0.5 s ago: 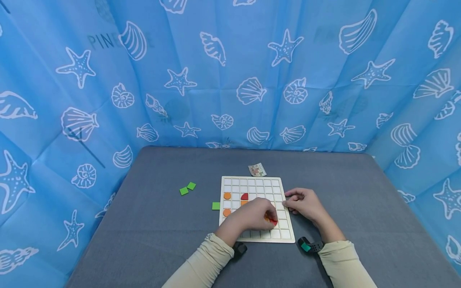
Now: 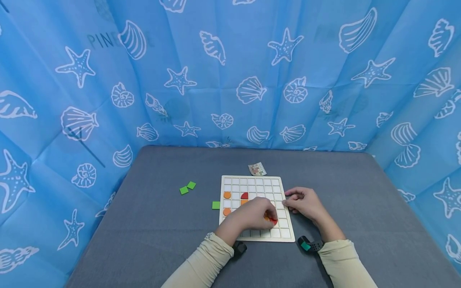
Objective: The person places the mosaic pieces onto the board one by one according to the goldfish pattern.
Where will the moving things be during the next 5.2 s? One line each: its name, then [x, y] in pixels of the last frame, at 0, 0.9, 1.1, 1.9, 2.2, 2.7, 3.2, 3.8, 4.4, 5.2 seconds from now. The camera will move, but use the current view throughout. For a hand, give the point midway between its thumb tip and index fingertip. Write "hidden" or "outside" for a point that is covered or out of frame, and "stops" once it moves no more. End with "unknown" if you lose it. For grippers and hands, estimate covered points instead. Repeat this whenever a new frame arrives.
green square tile: [184, 190] [184, 190] [184, 190] [184, 190] [184, 191] [184, 190] [184, 190] [184, 186] [220, 178] [268, 181]
left hand: [279, 223] [249, 199] [232, 190] [190, 180] [186, 184] [189, 190] [189, 191] [189, 187] [227, 179] [274, 183]

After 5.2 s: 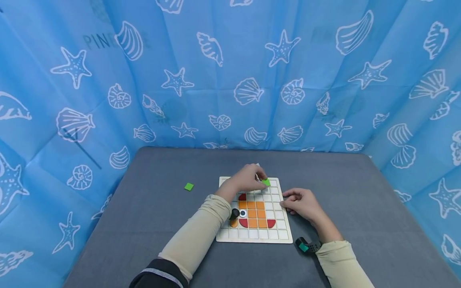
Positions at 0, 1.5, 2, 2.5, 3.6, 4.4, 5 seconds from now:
left hand: [271, 184] [270, 188] [246, 177] [204, 173] [193, 184] stops

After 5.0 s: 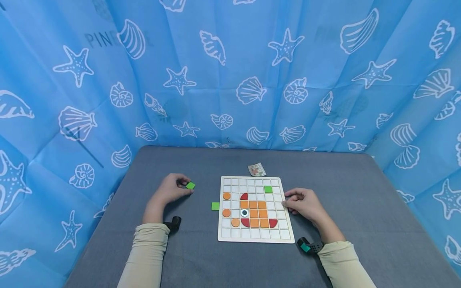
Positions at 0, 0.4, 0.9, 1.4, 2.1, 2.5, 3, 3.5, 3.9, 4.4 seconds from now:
green square tile: [190, 186] [191, 184] [217, 180] [258, 184] [276, 196] stops
left hand: [196, 187] [197, 186] [224, 181] [263, 184] [283, 197] [284, 197] [284, 198] [269, 190] [236, 185] [216, 190]

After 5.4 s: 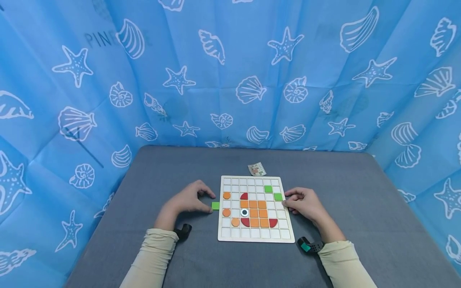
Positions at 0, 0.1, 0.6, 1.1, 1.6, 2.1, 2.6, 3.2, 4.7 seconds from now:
green square tile: [215, 206] [215, 206] [215, 205] [216, 197] [246, 187] [271, 194] stops
left hand: [219, 204] [219, 205] [220, 206] [221, 199] [251, 190] [277, 195] stops

